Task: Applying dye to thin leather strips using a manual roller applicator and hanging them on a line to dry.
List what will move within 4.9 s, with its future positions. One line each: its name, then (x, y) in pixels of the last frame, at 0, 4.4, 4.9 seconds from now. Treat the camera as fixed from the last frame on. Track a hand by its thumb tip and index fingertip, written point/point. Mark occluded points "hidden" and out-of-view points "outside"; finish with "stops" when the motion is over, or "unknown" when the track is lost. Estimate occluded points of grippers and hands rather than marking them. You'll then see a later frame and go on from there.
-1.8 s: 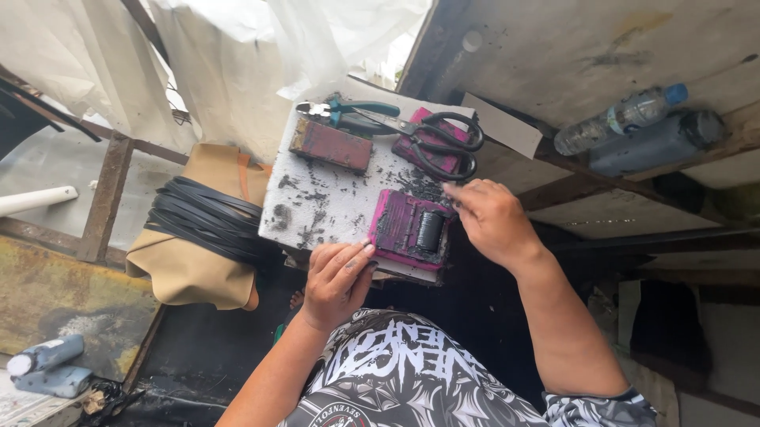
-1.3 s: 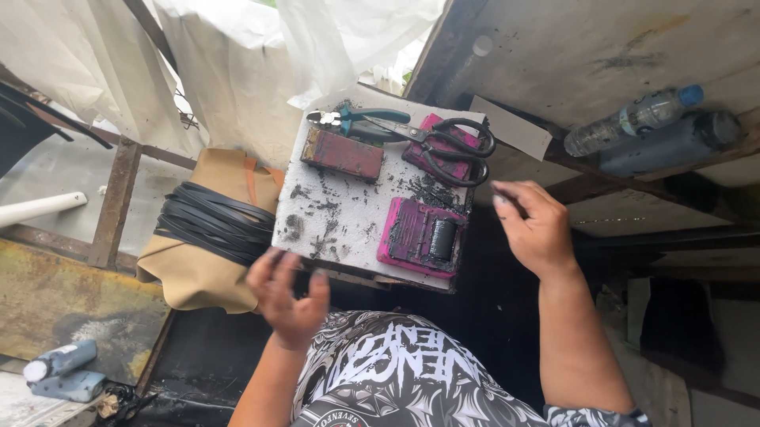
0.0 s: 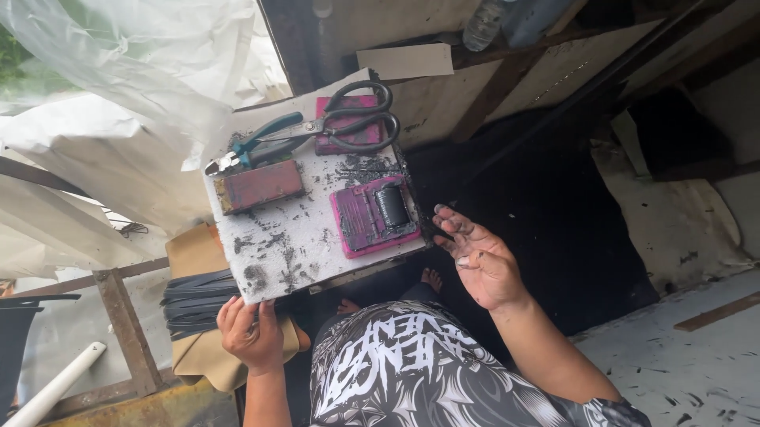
left hand: (267, 298)/(260, 300) outside (320, 395)/(321, 395)

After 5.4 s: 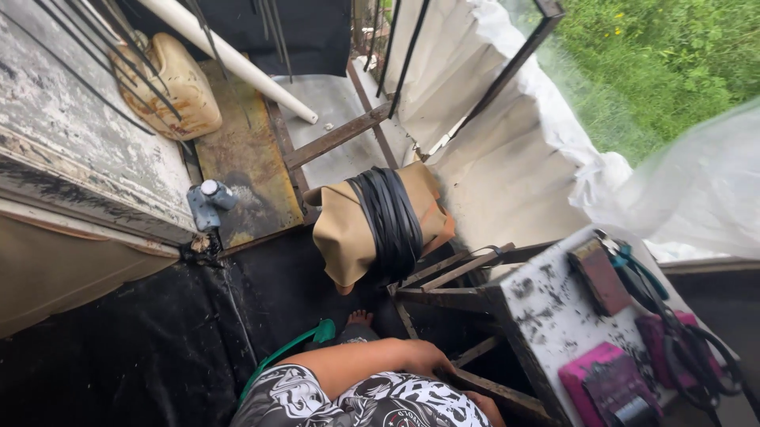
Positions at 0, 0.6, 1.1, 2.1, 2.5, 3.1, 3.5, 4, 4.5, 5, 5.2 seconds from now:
thin black leather strip: hidden (484, 414) outside (621, 423) (607, 348) (625, 381) (621, 376) (645, 413) outside outside outside
left hand: (436, 385)/(452, 378) (425, 387)/(435, 382) outside (532, 352)/(551, 344) (540, 277)/(547, 269) (584, 338)/(595, 339) (581, 327)/(592, 331) (610, 362)/(615, 365) (636, 412)/(644, 419) outside outside
right hand: (456, 409)/(452, 395) outside outside outside outside outside outside/(660, 426) outside outside outside outside

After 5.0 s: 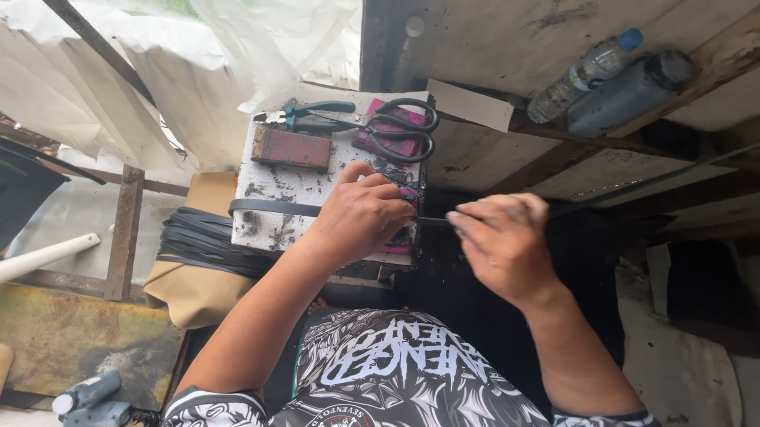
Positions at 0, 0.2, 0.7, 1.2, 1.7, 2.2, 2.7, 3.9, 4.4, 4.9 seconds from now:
thin black leather strip: (427, 221) (411, 218) (335, 209) (378, 217) (428, 223) (401, 223) (343, 209) (437, 236) (369, 220) (339, 214)
left hand: (407, 218)/(405, 217) (400, 218)/(400, 215) (285, 207)/(288, 200) (328, 209)/(329, 210) (392, 218)/(390, 217) (379, 221)/(387, 214) (296, 204)/(300, 201) (410, 227)/(410, 220) (322, 219)/(326, 206) (280, 206)/(281, 202)
right hand: (464, 227)/(453, 221) (436, 220)/(423, 220) (406, 216)/(392, 214) (447, 223)/(429, 222) (509, 233)/(494, 233) (434, 225)/(421, 222) (409, 217)/(391, 215) (490, 240)/(470, 234) (442, 226)/(424, 221) (416, 223)/(398, 219)

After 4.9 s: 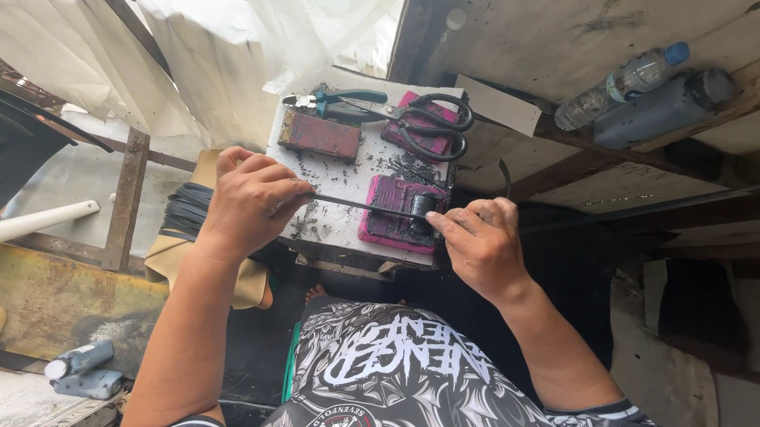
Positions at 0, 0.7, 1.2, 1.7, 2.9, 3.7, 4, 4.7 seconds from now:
thin black leather strip: (368, 208) (458, 230) (479, 240) (473, 240) (430, 219) (487, 237) (486, 236) (393, 210)
left hand: (307, 194)/(310, 190) (398, 212)/(400, 212) (432, 225)/(434, 220) (445, 228)/(448, 222) (367, 204)/(371, 202) (436, 216)/(436, 214) (445, 217)/(445, 213) (328, 201)/(331, 186)
right hand: (447, 224)/(429, 219) (536, 250)/(520, 248) (553, 258)/(542, 253) (514, 244)/(495, 234) (504, 237)/(489, 233) (556, 255)/(540, 249) (547, 243)/(524, 232) (473, 228)/(462, 224)

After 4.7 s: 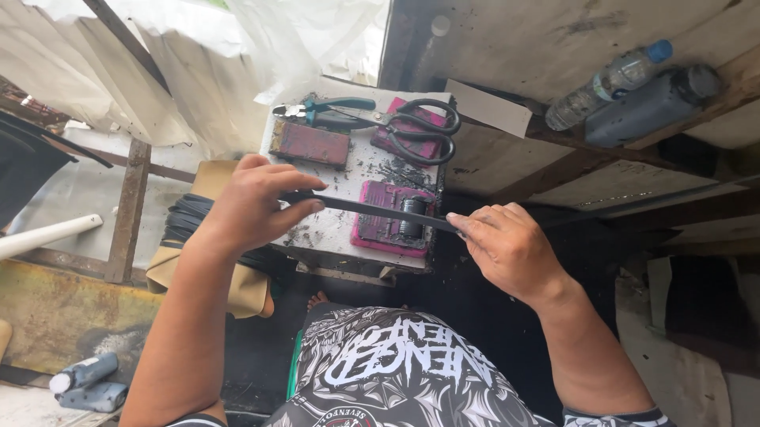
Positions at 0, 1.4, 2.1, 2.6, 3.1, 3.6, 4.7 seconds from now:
thin black leather strip: (385, 212) (482, 228) (468, 229) (378, 208) (392, 213) (461, 228) (464, 224)
left hand: (320, 205)/(323, 190) (422, 214)/(422, 211) (439, 213)/(445, 207) (311, 198)/(316, 190) (327, 199)/(328, 200) (395, 214)/(395, 215) (434, 208)/(439, 202)
right hand: (464, 228)/(453, 225) (549, 242)/(536, 237) (496, 230)/(476, 220) (459, 223)/(444, 218) (467, 225)/(451, 222) (533, 247)/(519, 244) (494, 229)/(476, 219)

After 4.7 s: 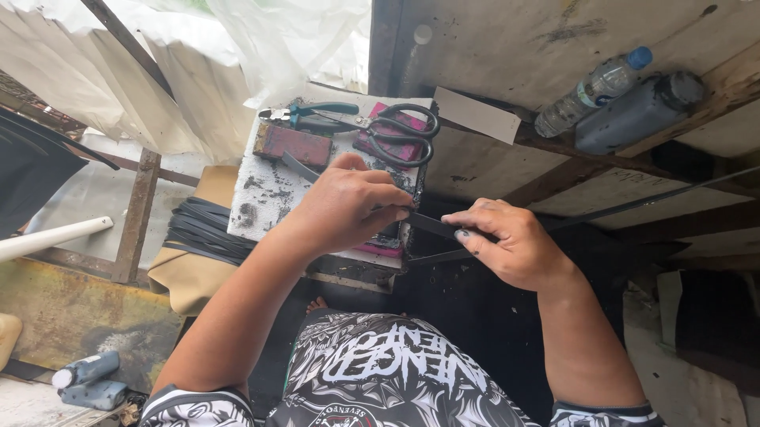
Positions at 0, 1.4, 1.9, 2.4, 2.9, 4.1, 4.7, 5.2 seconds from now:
thin black leather strip: (432, 225) (376, 217) (448, 234) (447, 233) (471, 244) (605, 274) (654, 246) (659, 278)
left hand: (402, 209)/(407, 204) (296, 199)/(299, 198) (367, 213)/(366, 214) (358, 214)/(356, 216) (381, 219)/(377, 221) (490, 258)/(490, 255) (518, 265)/(502, 278) (508, 270)/(495, 282)
right hand: (463, 231)/(446, 221) (462, 235)/(445, 231) (531, 252)/(513, 248) (542, 255)/(525, 249) (562, 272)/(550, 263) (672, 334)/(674, 316) (669, 317)/(672, 300) (689, 340)/(698, 323)

